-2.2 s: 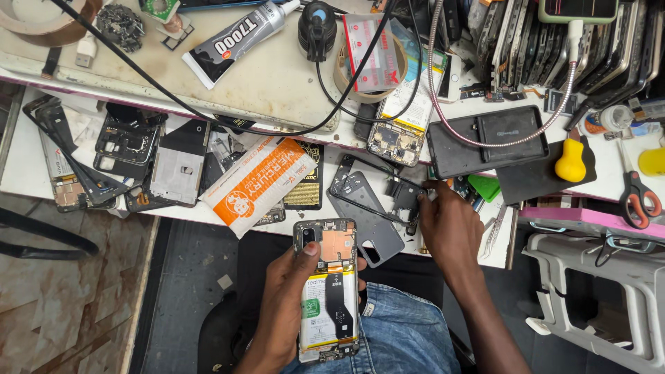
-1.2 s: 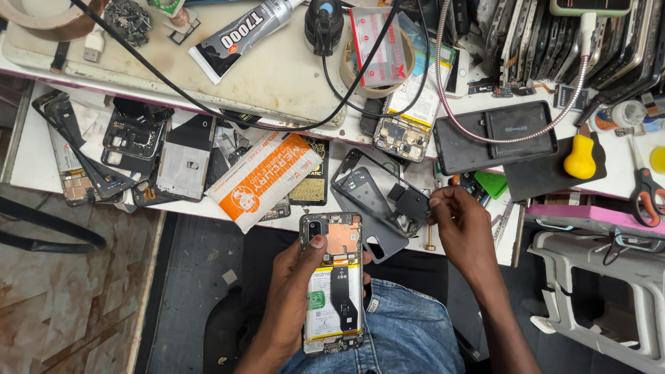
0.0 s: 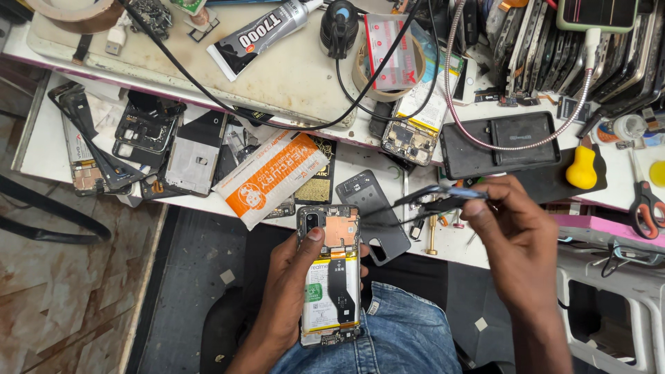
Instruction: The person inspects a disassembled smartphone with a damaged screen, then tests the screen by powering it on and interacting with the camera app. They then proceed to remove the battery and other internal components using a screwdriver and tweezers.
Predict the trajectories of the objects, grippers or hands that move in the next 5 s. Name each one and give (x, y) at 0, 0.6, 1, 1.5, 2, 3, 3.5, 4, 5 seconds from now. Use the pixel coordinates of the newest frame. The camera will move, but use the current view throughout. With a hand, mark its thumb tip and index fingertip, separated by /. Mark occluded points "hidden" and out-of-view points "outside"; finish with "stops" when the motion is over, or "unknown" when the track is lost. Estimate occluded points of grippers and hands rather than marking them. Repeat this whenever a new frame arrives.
opened smartphone with exposed battery: (329, 274) (326, 274) (330, 273) (339, 280) (335, 289) (347, 303) (344, 297) (339, 298) (338, 299)
blue-edged black phone midframe: (421, 206) (445, 201) (455, 229) (457, 256) (451, 266) (385, 271) (387, 262) (380, 262) (375, 260)
small black camera lens cover: (312, 222) (307, 221) (312, 220) (324, 226) (321, 234) (330, 297) (326, 291) (322, 293) (320, 291)
left hand: (316, 229)/(348, 229) (312, 228)/(344, 229) (316, 227)/(349, 227) (328, 233)/(359, 238) (324, 242)/(357, 241) (330, 289)/(357, 292) (316, 289)/(346, 292) (309, 290)/(342, 292) (309, 292)/(346, 291)
right hand: (466, 204)/(462, 195) (492, 179)/(488, 170) (499, 181)/(492, 167) (478, 186)/(459, 174) (469, 197)/(449, 180) (409, 251)/(410, 231) (394, 214)/(393, 209) (359, 174)/(358, 156) (382, 183)/(382, 179)

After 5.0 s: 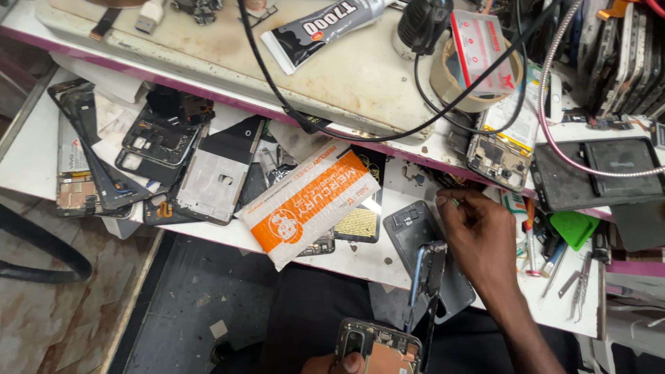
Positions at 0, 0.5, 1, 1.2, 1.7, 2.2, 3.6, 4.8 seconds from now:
opened smartphone with exposed battery: (378, 355) (336, 349) (362, 368) (372, 370) (352, 365) (353, 361) (361, 363) (364, 363)
blue-edged black phone midframe: (424, 303) (388, 293) (414, 294) (416, 293) (517, 274) (506, 274) (473, 261) (465, 258)
small black camera lens cover: (353, 343) (304, 323) (327, 325) (339, 321) (318, 312) (322, 310) (333, 319) (342, 320)
left hand: (342, 344)/(386, 344) (311, 329)/(361, 323) (336, 331)/(384, 325) (347, 330)/(392, 323) (325, 322)/(369, 304) (333, 319)/(370, 302) (349, 329)/(378, 311) (355, 332)/(383, 318)
right hand: (446, 202)/(443, 199) (525, 269)/(508, 270) (452, 305)/(432, 290) (447, 305)/(429, 294) (529, 284)/(516, 272) (526, 282)/(513, 271) (511, 264)/(508, 253) (500, 259)/(502, 252)

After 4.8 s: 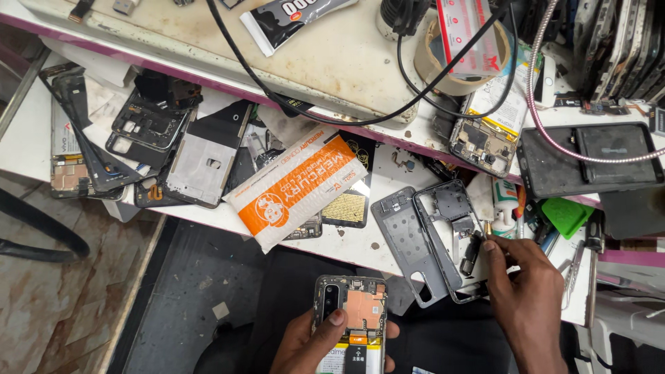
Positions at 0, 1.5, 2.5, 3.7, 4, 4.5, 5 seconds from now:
opened smartphone with exposed battery: (348, 341) (335, 349) (347, 337) (349, 333) (356, 330) (372, 334) (369, 325)
blue-edged black phone midframe: (455, 241) (450, 237) (450, 237) (473, 243) (481, 254) (528, 248) (503, 262)
small black camera lens cover: (330, 300) (341, 310) (402, 234) stops
left hand: (340, 310)/(370, 298) (297, 298)/(364, 295) (299, 295)/(365, 292) (301, 292)/(367, 288) (308, 288)/(372, 283) (328, 291)/(385, 287) (320, 284)/(385, 277)
right hand: (490, 243)/(494, 236) (335, 335)/(354, 289) (405, 223)/(407, 213) (489, 243)/(489, 228) (503, 257)/(502, 238) (500, 263)/(481, 253) (470, 277)/(446, 267)

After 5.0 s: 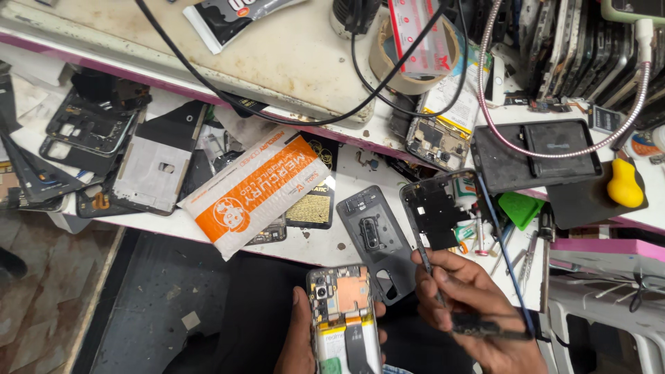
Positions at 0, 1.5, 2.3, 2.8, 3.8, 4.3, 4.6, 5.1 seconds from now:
opened smartphone with exposed battery: (344, 325) (365, 301) (368, 300) (368, 300) (336, 312) (326, 319) (330, 318) (339, 315)
blue-edged black phone midframe: (468, 255) (359, 298) (363, 298) (362, 297) (328, 309) (320, 316) (323, 315) (331, 312)
left hand: (293, 288)/(359, 276) (305, 272)/(361, 246) (304, 276)/(372, 255) (304, 275)/(374, 254) (272, 279)/(352, 257) (263, 291)/(329, 267) (272, 288)/(336, 264) (283, 281)/(350, 266)
right hand: (439, 270)/(416, 262) (356, 363)/(402, 278) (373, 351)/(398, 284) (394, 331)/(403, 286) (417, 301)/(422, 281) (379, 254)/(371, 204) (381, 255)/(374, 207) (389, 232)/(387, 215)

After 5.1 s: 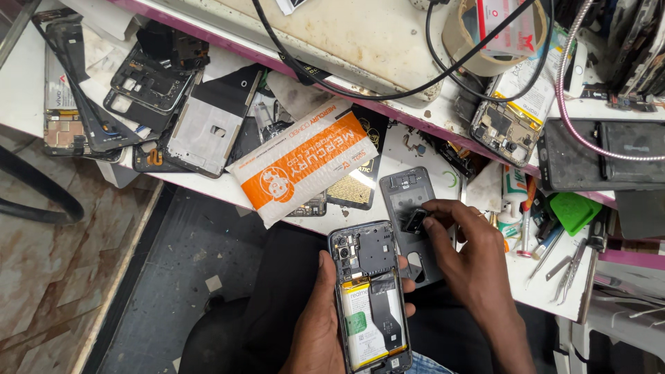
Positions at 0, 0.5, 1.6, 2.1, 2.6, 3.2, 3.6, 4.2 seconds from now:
opened smartphone with exposed battery: (371, 298) (382, 301) (396, 311) (406, 324) (423, 337) (431, 334) (430, 326) (435, 324)
blue-edged black phone midframe: (370, 293) (382, 296) (398, 296) (411, 303) (427, 321) (432, 316) (431, 314) (437, 314)
small black camera lens cover: (416, 220) (403, 268) (384, 266) (387, 268) (405, 291) (422, 305) hidden hidden
left hand: (318, 257)/(387, 251) (339, 260)/(396, 259) (359, 262)/(408, 266) (377, 275)/(406, 289) (401, 296)/(423, 312) (431, 319)/(435, 301) (439, 322)/(440, 295) (443, 330)/(442, 293)
right hand: (429, 223)/(429, 205) (426, 267)/(422, 244) (389, 293)/(390, 246) (390, 301)/(398, 247) (424, 290)/(424, 262) (448, 304)/(445, 281) (453, 304)/(440, 286) (456, 316)/(439, 293)

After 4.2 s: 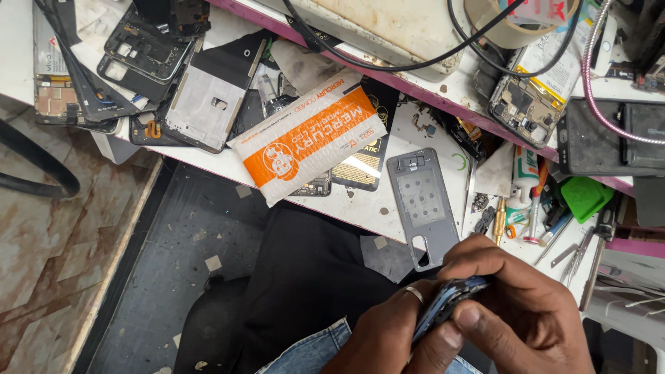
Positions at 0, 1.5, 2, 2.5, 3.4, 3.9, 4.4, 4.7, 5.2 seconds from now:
opened smartphone with exposed battery: (442, 315) hidden hidden hidden (419, 341) (429, 342) (436, 359) (428, 363) (407, 362)
blue-edged black phone midframe: (444, 304) hidden hidden hidden (420, 331) (442, 334) (455, 360) (445, 364) (418, 363)
left hand: (452, 322)/(450, 283) outside/(478, 358) outside/(466, 354) outside/(469, 347) (394, 316)/(410, 314) (402, 296)/(433, 315) (411, 314)/(442, 308) (413, 305)/(447, 319) (419, 304)/(431, 322)
right hand: (464, 308)/(447, 283) outside outside outside (498, 289)/(444, 284) (474, 336)/(448, 291) (510, 351)/(494, 326) outside/(469, 342) (443, 356)/(445, 341)

